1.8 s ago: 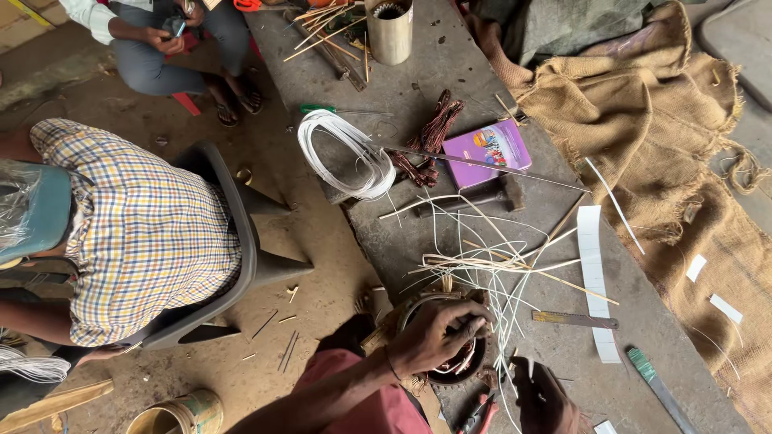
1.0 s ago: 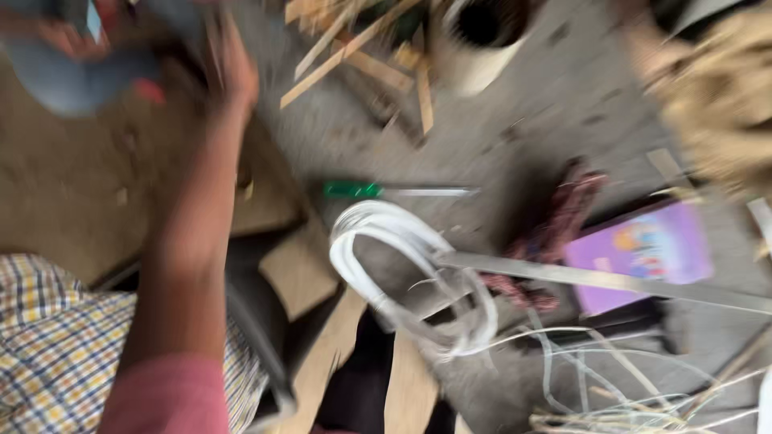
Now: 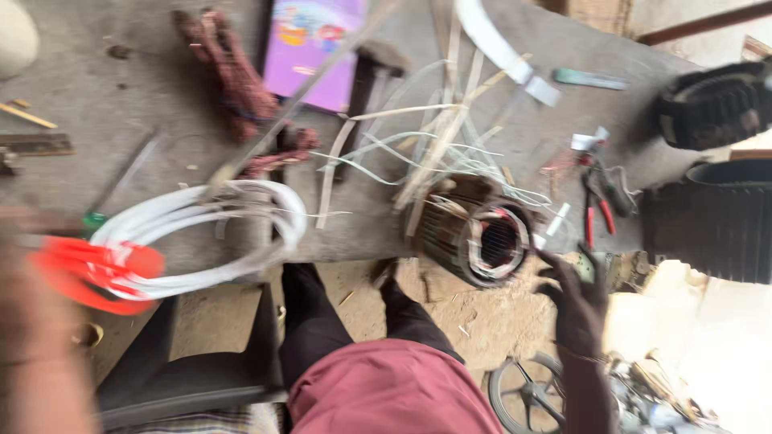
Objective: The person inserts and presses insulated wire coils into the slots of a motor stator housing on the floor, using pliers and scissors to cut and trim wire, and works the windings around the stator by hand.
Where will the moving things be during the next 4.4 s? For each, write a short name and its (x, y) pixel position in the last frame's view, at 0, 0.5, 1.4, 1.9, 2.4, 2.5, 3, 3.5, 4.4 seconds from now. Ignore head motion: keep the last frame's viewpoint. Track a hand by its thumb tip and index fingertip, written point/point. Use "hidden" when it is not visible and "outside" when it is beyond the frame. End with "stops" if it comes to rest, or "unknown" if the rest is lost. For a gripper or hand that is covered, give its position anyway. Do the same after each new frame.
red-handled scissors: (54, 256) (563, 335) (495, 283) (488, 267) (496, 266) (489, 264) (488, 254) (506, 252) (506, 247)
long white insulation sleeve: hidden (586, 226) (586, 226) (608, 216) (603, 209) (601, 207) (594, 215) (587, 224) (596, 229)
left hand: (100, 234)/(118, 225) (553, 306)/(545, 305) (497, 263)/(484, 250) (480, 245)/(472, 243) (482, 246)/(478, 243) (478, 246)/(473, 243) (474, 237)/(469, 234) (488, 234)/(482, 233) (488, 232)/(484, 228)
right hand: (561, 269)/(569, 249) (544, 265)/(540, 255) (608, 222)/(608, 217) (547, 228)/(547, 224) (534, 229)/(538, 227) (534, 228)/(538, 227) (538, 227)/(536, 221) (535, 229)/(530, 221) (513, 231)/(506, 216)

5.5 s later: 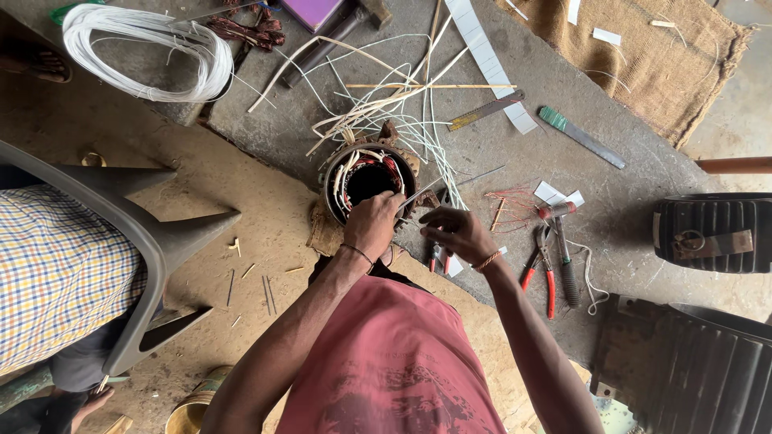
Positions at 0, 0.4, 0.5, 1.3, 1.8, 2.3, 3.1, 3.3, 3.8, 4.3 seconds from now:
red-handled scissors: (393, 213) (348, 229) (353, 245) (397, 246) (395, 248) (394, 248) (442, 237) (446, 234) (441, 237) (470, 353)
long white insulation sleeve: (458, 205) (465, 213) (460, 210) (475, 222) (476, 221) (476, 221) (467, 206) (473, 211) (499, 209) (513, 194)
left hand: (390, 206)/(400, 193) (370, 218)/(369, 218) (374, 231)/(376, 232) (413, 222)/(411, 229) (414, 226)/(414, 229) (414, 226)/(414, 231) (455, 244)/(448, 229) (463, 245)/(456, 229) (468, 230)/(464, 221) (483, 211)/(482, 201)
right hand: (424, 233)/(424, 225) (426, 231)/(426, 226) (426, 232)/(426, 226) (442, 229)/(430, 233) (439, 238)/(432, 233) (432, 240)/(430, 242) (456, 240)/(458, 229) (464, 242)/(468, 232) (441, 285)/(463, 260) (469, 356)/(460, 327)

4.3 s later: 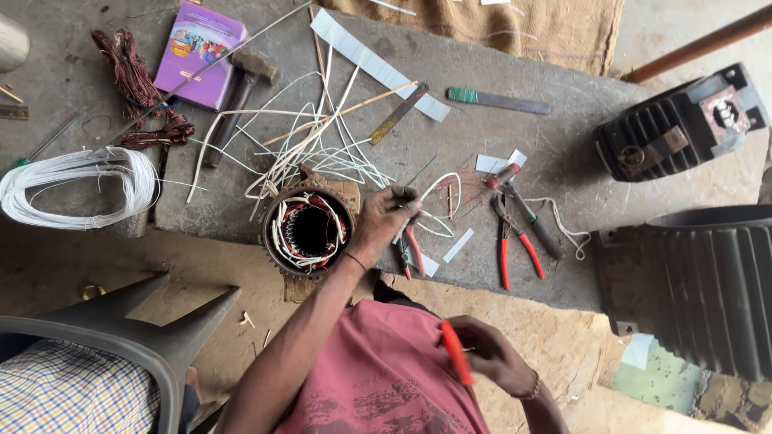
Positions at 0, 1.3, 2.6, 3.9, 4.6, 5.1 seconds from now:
red-handled scissors: (454, 347) (448, 227) (454, 233) stops
long white insulation sleeve: (444, 181) (423, 218) stops
short white sleeve piece: hidden (412, 294) (412, 302) (404, 297) (380, 290) (346, 274)
left hand: (420, 208)/(419, 198) (422, 293)/(422, 284) (363, 286)/(366, 275) (367, 286)/(371, 274) (355, 283)/(358, 270) (329, 261)/(332, 249)
right hand: (458, 349)/(445, 324) (443, 252)/(442, 235) (405, 297)/(411, 292) (403, 296)/(409, 293) (377, 290)/(382, 284) (353, 274)/(358, 267)

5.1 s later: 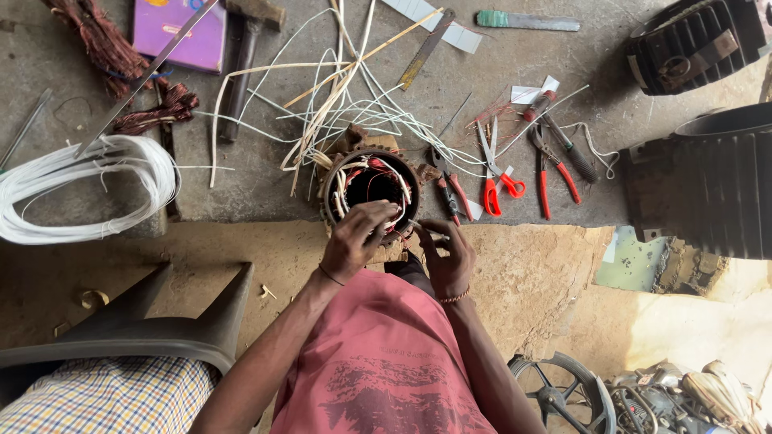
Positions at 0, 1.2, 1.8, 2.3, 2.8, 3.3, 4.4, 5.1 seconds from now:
thin white sleeve piece: (546, 113) (546, 113) (546, 113) (546, 109) (553, 147) (407, 176) (401, 189) (397, 183)
left hand: (391, 220)/(396, 206) (380, 208)/(385, 193) (383, 194)/(386, 182) (373, 199)/(374, 188) (377, 192)/(377, 178) (394, 191)/(397, 173) (393, 174)/(390, 156) (365, 203)/(365, 189)
right hand: (418, 228)/(422, 220) (454, 247)/(457, 239) (512, 184)/(512, 180) (568, 62)/(576, 67) (573, 111)/(578, 79) (416, 182)/(416, 174) (402, 184)/(402, 176) (399, 192)/(402, 170)

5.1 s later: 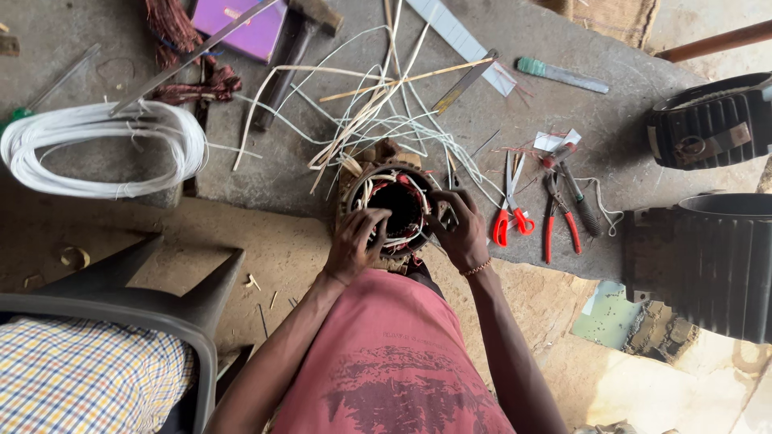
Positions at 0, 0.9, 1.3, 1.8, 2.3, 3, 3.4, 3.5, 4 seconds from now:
left hand: (388, 218)/(392, 205) (420, 218)/(426, 202) (426, 226)/(443, 213) (418, 219)/(423, 204) (418, 219)/(424, 198) (416, 208)/(426, 180) (410, 192)/(430, 178) stops
right hand: (423, 214)/(430, 194) (442, 214)/(445, 213) (489, 216)/(502, 189) (436, 194)/(434, 188) (421, 196)/(428, 193) (419, 190)/(424, 187) (422, 199)/(423, 192) (425, 206)/(425, 202) (427, 235)/(431, 236)

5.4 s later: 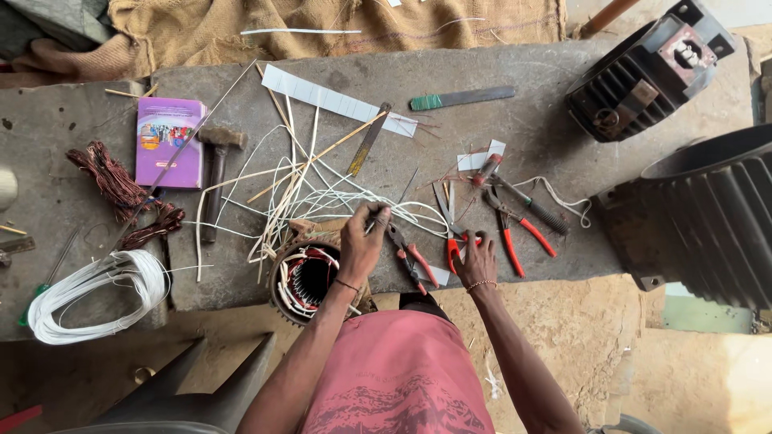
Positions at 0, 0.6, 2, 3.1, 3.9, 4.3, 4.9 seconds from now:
red-handled scissors: (452, 231) (510, 251) (456, 221) (434, 233) stops
long white insulation sleeve: (420, 211) (440, 177) (417, 226) stops
short white sleeve piece: hidden hidden (422, 270) (423, 272) (406, 264) stops
left hand: (389, 208)/(390, 212) (421, 175)/(418, 179) (408, 280)/(406, 266) (348, 276)/(347, 264) (357, 268)/(356, 252) stops
right hand: (445, 241)/(462, 210) (513, 270)/(504, 249) (437, 250)/(435, 230) (422, 274)/(426, 264) (398, 260)/(403, 260) stops

